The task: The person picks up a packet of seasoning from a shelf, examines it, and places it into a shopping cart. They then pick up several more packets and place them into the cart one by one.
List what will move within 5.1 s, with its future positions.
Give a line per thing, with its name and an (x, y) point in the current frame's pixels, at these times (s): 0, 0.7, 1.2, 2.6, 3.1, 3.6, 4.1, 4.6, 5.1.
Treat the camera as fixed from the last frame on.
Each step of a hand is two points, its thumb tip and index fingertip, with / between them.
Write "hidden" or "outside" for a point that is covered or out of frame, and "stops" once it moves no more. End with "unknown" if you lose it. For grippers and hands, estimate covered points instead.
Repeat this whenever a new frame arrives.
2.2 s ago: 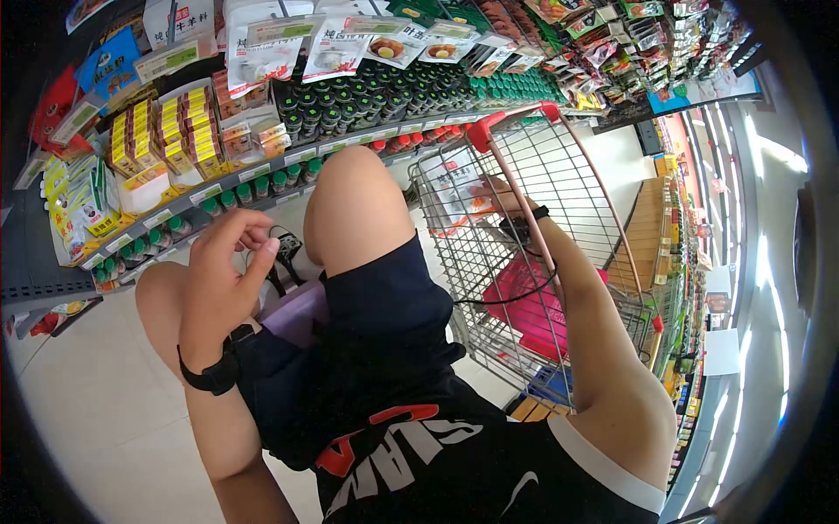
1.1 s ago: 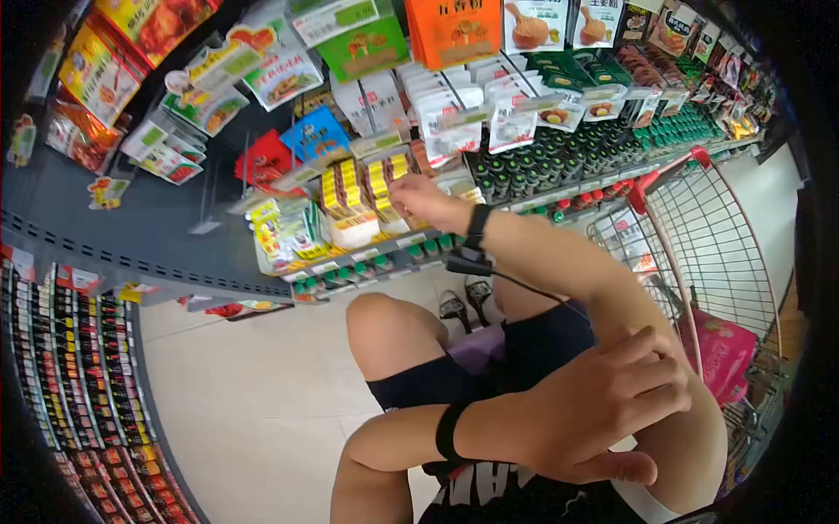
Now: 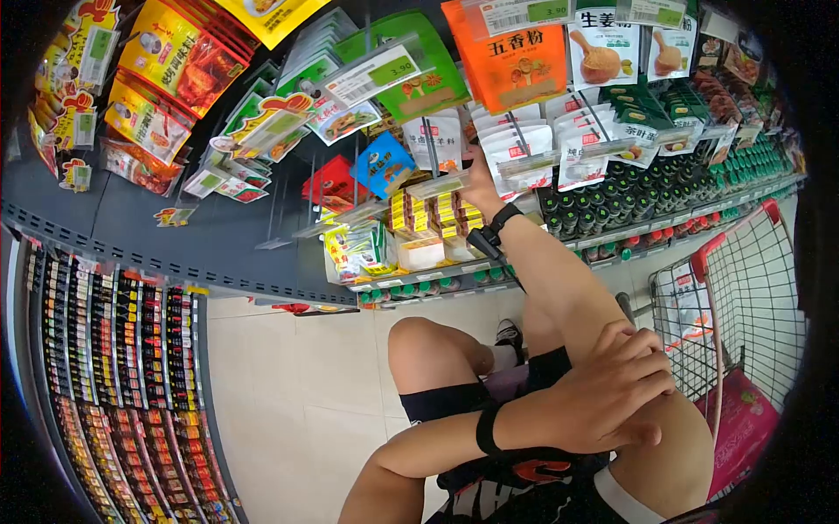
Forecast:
white seasoning packet with red logo: (437, 141) (435, 156) (440, 172) (441, 216) (431, 239) (436, 272) (448, 255) (442, 262) (462, 261)
left hand: (657, 450)/(662, 386) (635, 495)/(634, 449) outside/(620, 493) (453, 261)/(449, 241) (446, 278)/(442, 263) (452, 288)/(446, 276) (457, 289)/(431, 266) (471, 291)/(464, 272) (460, 294)/(449, 268)
right hand: (446, 170)/(460, 151) (447, 175)/(445, 159) (449, 198)/(446, 193) (489, 221)/(475, 210) (471, 245)/(469, 214) (458, 321)/(441, 261) (486, 268)/(475, 247) (491, 277)/(488, 250) (480, 308)/(470, 259)

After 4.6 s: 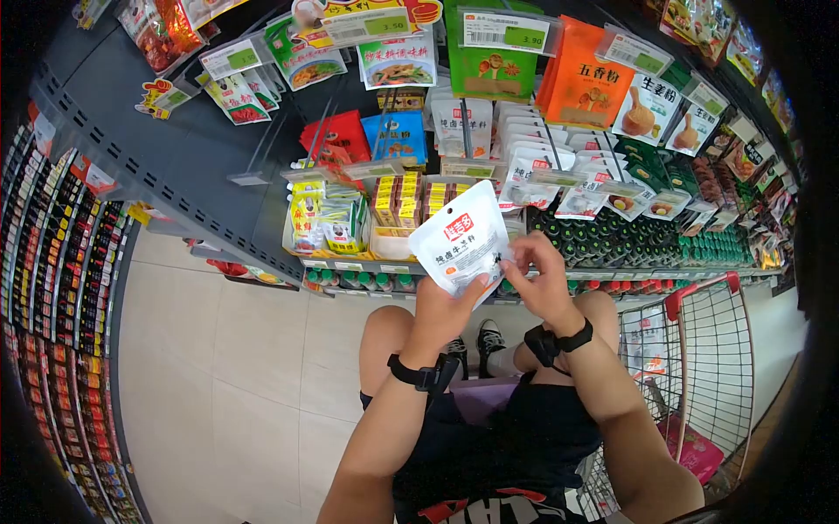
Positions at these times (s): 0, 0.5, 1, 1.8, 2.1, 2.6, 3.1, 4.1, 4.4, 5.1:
white seasoning packet with red logo: (463, 242) (492, 244) (502, 249) (497, 255) (503, 254) (482, 244) (463, 246) (696, 279) (743, 321) (654, 350)
left hand: (483, 280)/(477, 260) (474, 279)/(464, 252) (486, 287)/(471, 257) (481, 289)/(472, 274) (485, 293)/(477, 280) (481, 287)/(477, 267) (468, 287)/(463, 265) (511, 387)/(530, 341) (516, 380)/(532, 341) (516, 366)/(518, 339)
right hand: (503, 271)/(508, 243) (496, 297)/(490, 247) (504, 279)/(494, 253) (487, 297)/(484, 254) (494, 295)/(490, 256) (491, 273)/(500, 241) (486, 272)/(486, 243) (724, 296)/(692, 262) (751, 330)/(733, 312) (656, 342)/(658, 337)

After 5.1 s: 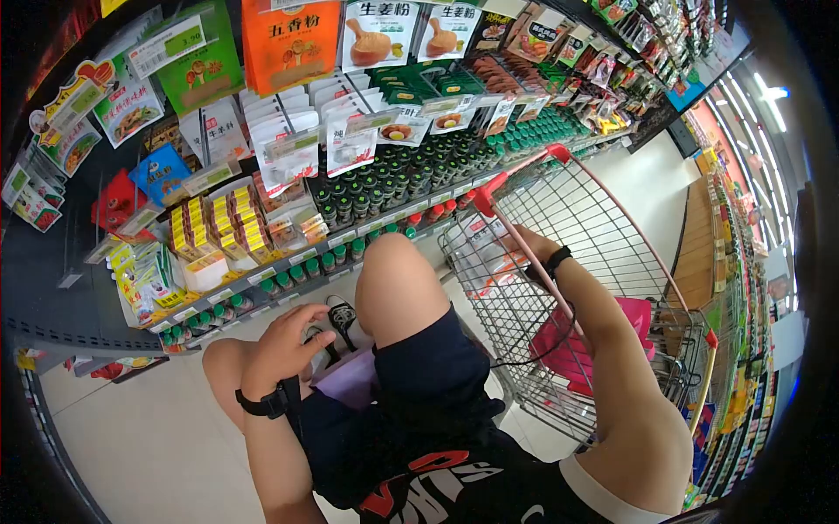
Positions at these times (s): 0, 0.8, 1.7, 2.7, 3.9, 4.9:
white seasoning packet with red logo: (501, 249) (514, 243) (513, 236) (520, 240) (508, 254) (491, 279)
left hand: (333, 336)/(324, 310) (329, 334)/(321, 306) (337, 323)/(329, 300) stops
right hand: (497, 242)/(500, 236) (486, 253)/(498, 243) (508, 236)/(514, 239) (521, 240)/(524, 238) (507, 244)/(512, 229) (500, 272)/(511, 247)

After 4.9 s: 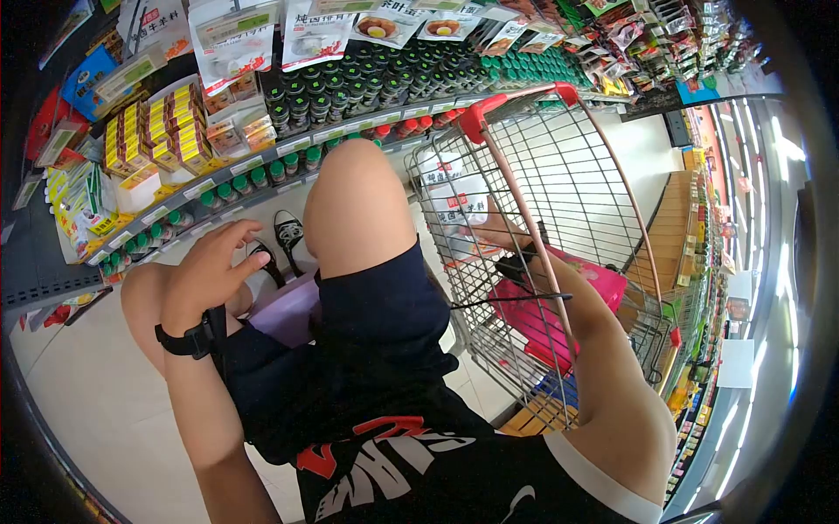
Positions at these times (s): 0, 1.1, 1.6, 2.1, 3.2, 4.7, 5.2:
white seasoning packet with red logo: (461, 214) (446, 184) (440, 194) (456, 196) (493, 160) (490, 167) (471, 169)
bunch of white and orange seasoning packets: (443, 181) (430, 178) (426, 186) (452, 199) (504, 158) (506, 154) (499, 151)
left hand: (265, 259)/(257, 228) (271, 254)/(262, 226) (270, 256)/(261, 227) (271, 260)/(264, 229) (286, 257)/(281, 227) stops
right hand: (473, 208)/(490, 182) (444, 195)/(449, 153) (440, 204)/(444, 158) (453, 207)/(454, 191) (499, 173)/(498, 166) (494, 183)/(518, 161) (495, 192)/(513, 158)

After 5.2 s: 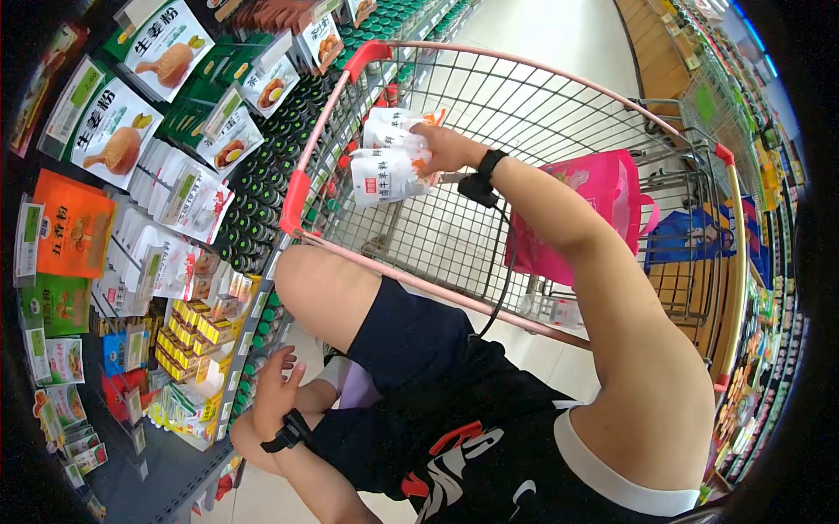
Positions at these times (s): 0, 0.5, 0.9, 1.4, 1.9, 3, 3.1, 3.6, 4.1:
white seasoning packet with red logo: (388, 178) (393, 188) (391, 194) (387, 187) (391, 173) (415, 180) (425, 181) (395, 177) (384, 180)
bunch of white and orange seasoning packets: (395, 141) (392, 146) (387, 153) (388, 169) (396, 167) (409, 173) (416, 176) (387, 163) (379, 160)
left hand: (302, 367)/(292, 350) (303, 364)/(292, 348) (301, 365)/(290, 349) (299, 365)/(287, 349) (301, 366)/(289, 349) (300, 367)/(288, 350) (301, 366)/(289, 349) (299, 364)/(287, 350) (287, 356)/(277, 339)
right hand: (423, 177)/(414, 132) (418, 180)/(416, 122) (395, 189)/(391, 128) (394, 185)/(383, 144) (390, 171)/(390, 145) (418, 162)/(412, 153) (422, 166)/(414, 160) (385, 166)/(387, 163) (397, 175)/(370, 150)

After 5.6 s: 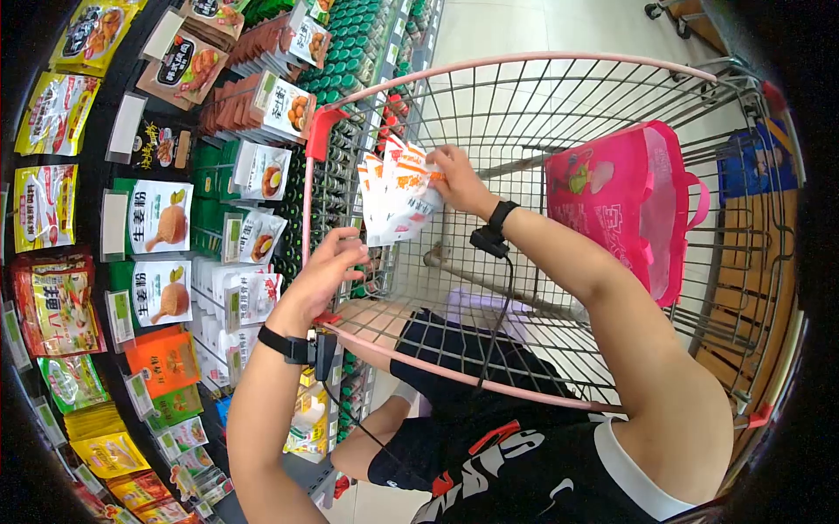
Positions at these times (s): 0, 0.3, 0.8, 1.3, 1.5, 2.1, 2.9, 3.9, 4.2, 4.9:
left hand: (364, 246)/(360, 233) (387, 228)/(373, 222) (392, 211)/(388, 198) (388, 210)/(373, 185) (391, 215)/(365, 185) (390, 216)/(379, 186) (292, 367)/(288, 356) (322, 381)/(319, 374) (324, 380)/(323, 373) (318, 405)/(323, 395)
right hand: (436, 182)/(428, 159) (424, 182)/(428, 144) (415, 183)/(414, 151) (410, 185)/(409, 149) (410, 190)/(410, 159) (417, 186)/(420, 146) (401, 227)/(400, 178) (400, 234)/(404, 173) (404, 231)/(380, 187) (405, 238)/(390, 185)

